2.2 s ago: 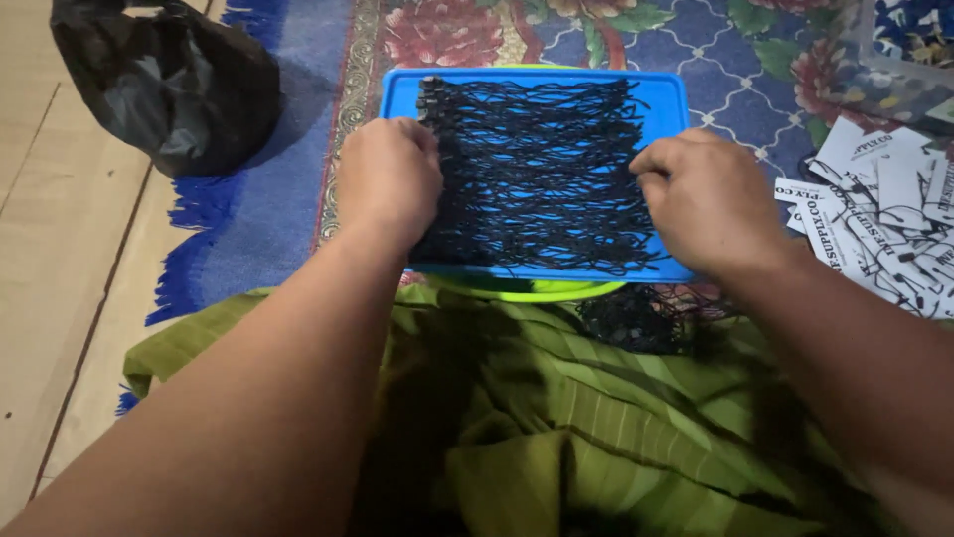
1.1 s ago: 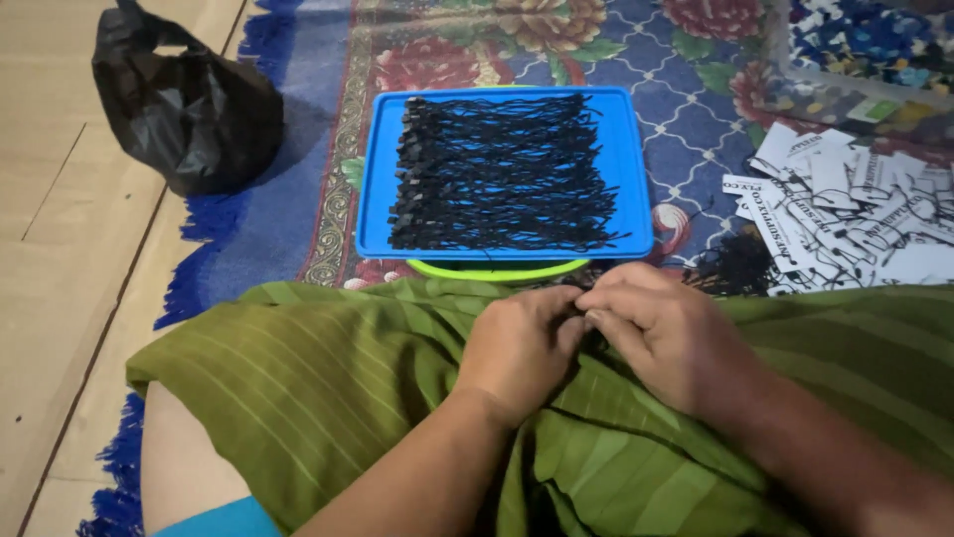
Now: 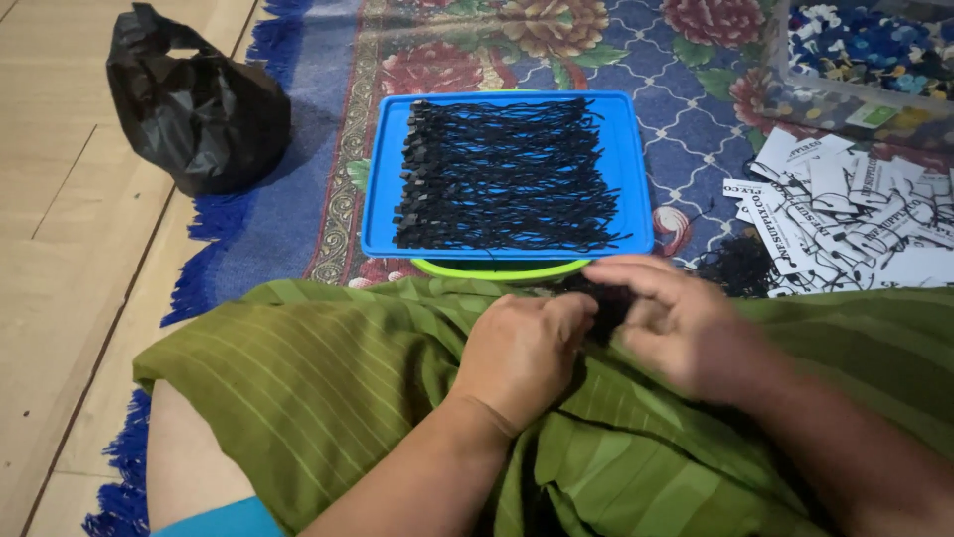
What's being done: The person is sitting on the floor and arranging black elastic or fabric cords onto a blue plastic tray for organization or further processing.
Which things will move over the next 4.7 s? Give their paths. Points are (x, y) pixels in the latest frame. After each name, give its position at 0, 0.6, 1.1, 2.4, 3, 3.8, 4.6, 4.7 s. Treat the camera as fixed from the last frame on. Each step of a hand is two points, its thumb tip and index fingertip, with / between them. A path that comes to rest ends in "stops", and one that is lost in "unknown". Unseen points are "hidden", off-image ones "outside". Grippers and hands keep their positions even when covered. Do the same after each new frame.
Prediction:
black cord with plastic tab: hidden hidden (591, 298) (579, 318) (567, 308) (511, 142) hidden hidden
left hand: (574, 327)/(575, 328) (582, 320)/(567, 321) (552, 304)/(551, 299) (571, 322)/(569, 320) (541, 350)/(542, 316) (405, 148)/(417, 151) (477, 177)/(474, 184) (521, 218)/(521, 222)
right hand: (633, 341)/(591, 277) (652, 343)/(615, 309) (637, 303)/(624, 327) (596, 342)/(570, 291) (593, 325)/(578, 325) (615, 157)/(607, 152) (619, 281)/(637, 307) (620, 317)/(621, 313)

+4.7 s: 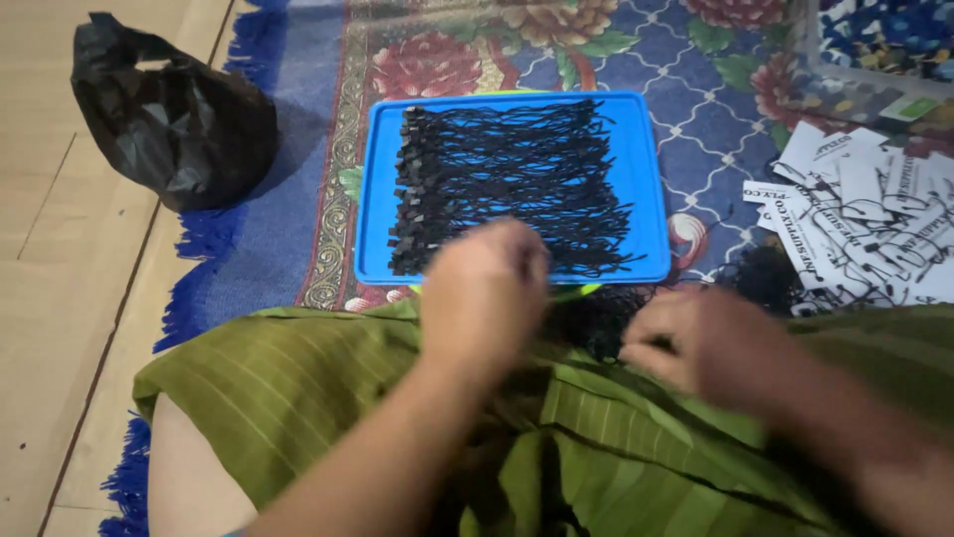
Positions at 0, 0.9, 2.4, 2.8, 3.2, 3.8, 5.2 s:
black cord with plastic tab: hidden (607, 352) (516, 183) (516, 175) hidden hidden hidden
black cord with plastic tab: hidden hidden hidden hidden hidden (614, 373) (641, 366)
left hand: (531, 261)/(531, 264) (553, 341)/(550, 336) (401, 186)/(404, 194) (402, 176)/(410, 179) (448, 205)/(454, 210) (612, 399)/(608, 389) (613, 393)/(580, 365)
right hand: (639, 360)/(640, 354) (662, 378)/(679, 388) (642, 199)/(627, 198) (629, 179)/(618, 177) (636, 294)/(637, 319) (639, 387)/(622, 382) (657, 385)/(642, 383)

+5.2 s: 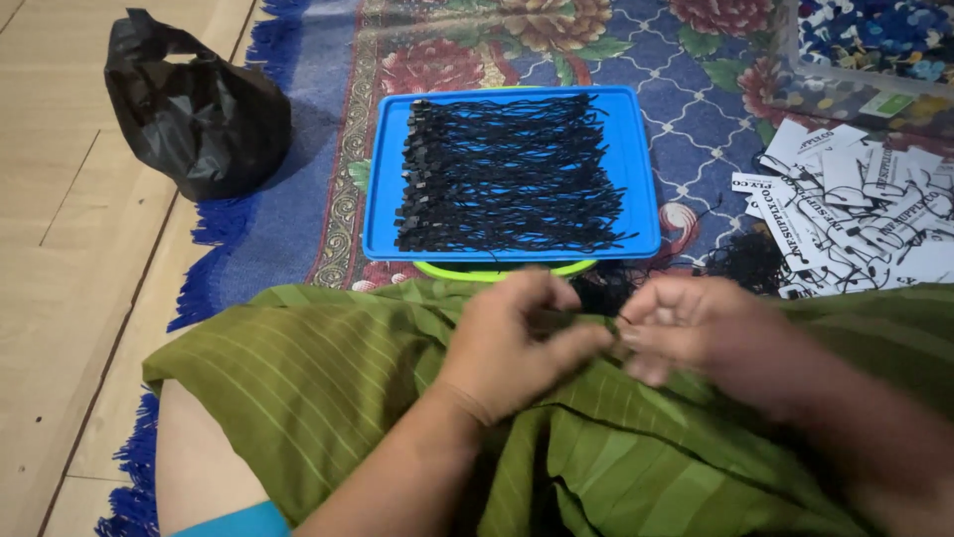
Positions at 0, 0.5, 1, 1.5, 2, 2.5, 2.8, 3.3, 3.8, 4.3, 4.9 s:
black cord with plastic tab: (622, 321) (612, 314) (596, 323) (526, 224) (508, 197) hidden hidden hidden hidden hidden hidden
black cord with plastic tab: hidden hidden hidden hidden hidden hidden hidden hidden (623, 309) (621, 311) (604, 279)
left hand: (595, 340)/(566, 318) (586, 346)/(587, 343) (582, 338)/(597, 328) (421, 217)/(427, 215) (405, 199)/(410, 204) (492, 244)/(501, 236) (597, 340)/(602, 297) (614, 367)/(609, 314) (575, 343)/(579, 341) (578, 352)/(592, 288) (536, 303)/(538, 297)
right hand: (637, 342)/(624, 342) (619, 323)/(611, 320) (605, 345)/(577, 281) (633, 246)/(626, 246) (614, 203)/(603, 204) (614, 324)/(615, 309) (604, 334)/(608, 333) (596, 334)/(573, 335) (664, 300)/(646, 307) (642, 332)/(641, 347) (684, 243)/(666, 249)

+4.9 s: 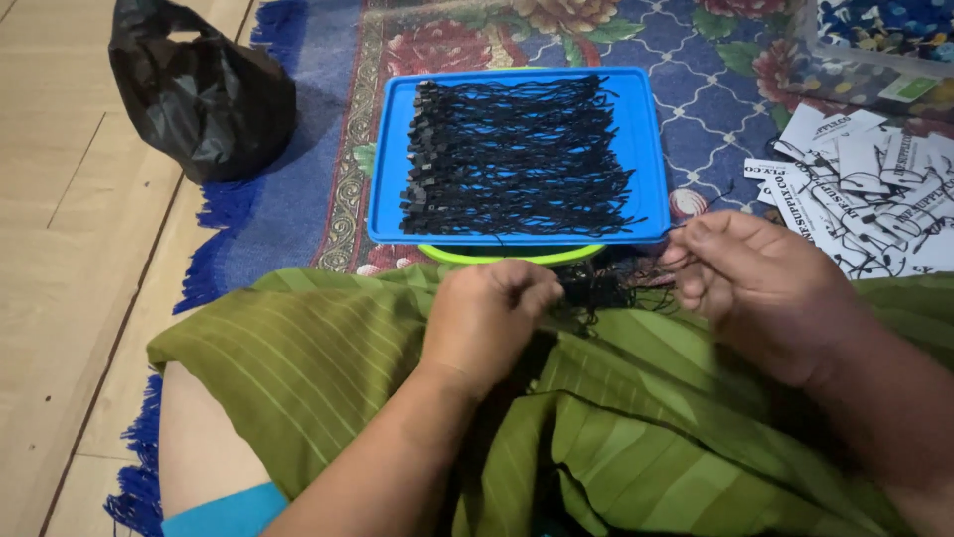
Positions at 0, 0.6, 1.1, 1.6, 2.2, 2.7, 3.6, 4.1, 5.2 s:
black cord with plastic tab: (617, 270) (567, 205) (538, 104) (515, 52) (513, 67) hidden hidden hidden hidden
left hand: (548, 294)/(549, 288) (447, 200)/(462, 197) (425, 113)/(435, 107) (413, 63)/(419, 65) (420, 75)/(429, 78) (432, 68)/(435, 78) (627, 332)/(632, 326) (631, 305)/(642, 303) (586, 282)/(594, 277)
right hand: (700, 234)/(681, 240) (677, 205)/(668, 213) (656, 104)/(640, 111) (619, 53)/(608, 50) (607, 60)/(598, 57) (663, 86)/(662, 81) (661, 324)/(644, 321) (656, 346)/(631, 264) (719, 305)/(714, 330)

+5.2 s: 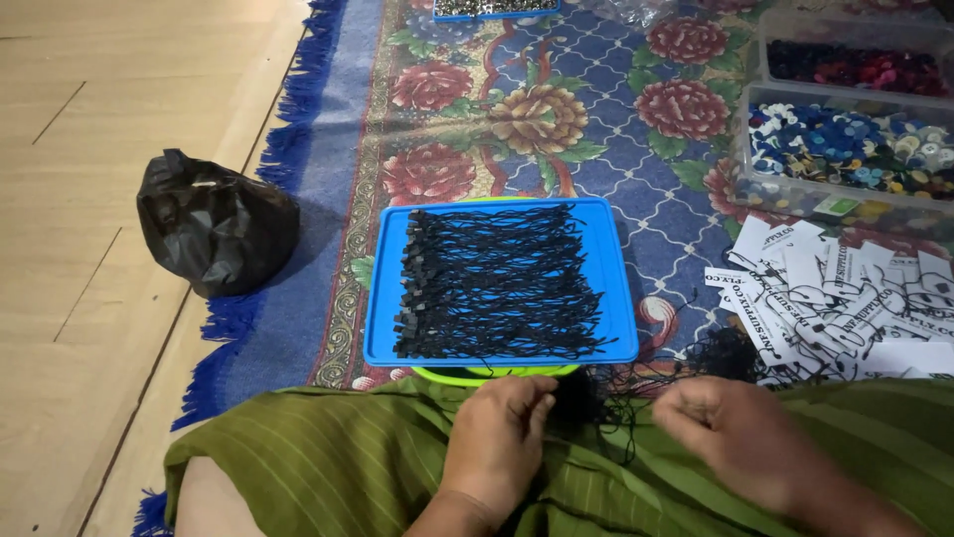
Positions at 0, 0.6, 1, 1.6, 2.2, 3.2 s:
black cord with plastic tab: (608, 397) (562, 370) (518, 253) (499, 194) (504, 196) hidden
left hand: (543, 404)/(550, 399) (505, 361)/(509, 345) (436, 248)/(436, 242) (428, 204)/(426, 200) (429, 206)/(423, 200) (601, 451)/(608, 452)
right hand: (663, 421)/(661, 442) (625, 394)/(610, 395) (603, 263)/(604, 265) (574, 200)/(573, 196) (584, 199)/(585, 189) (637, 443)/(627, 452)

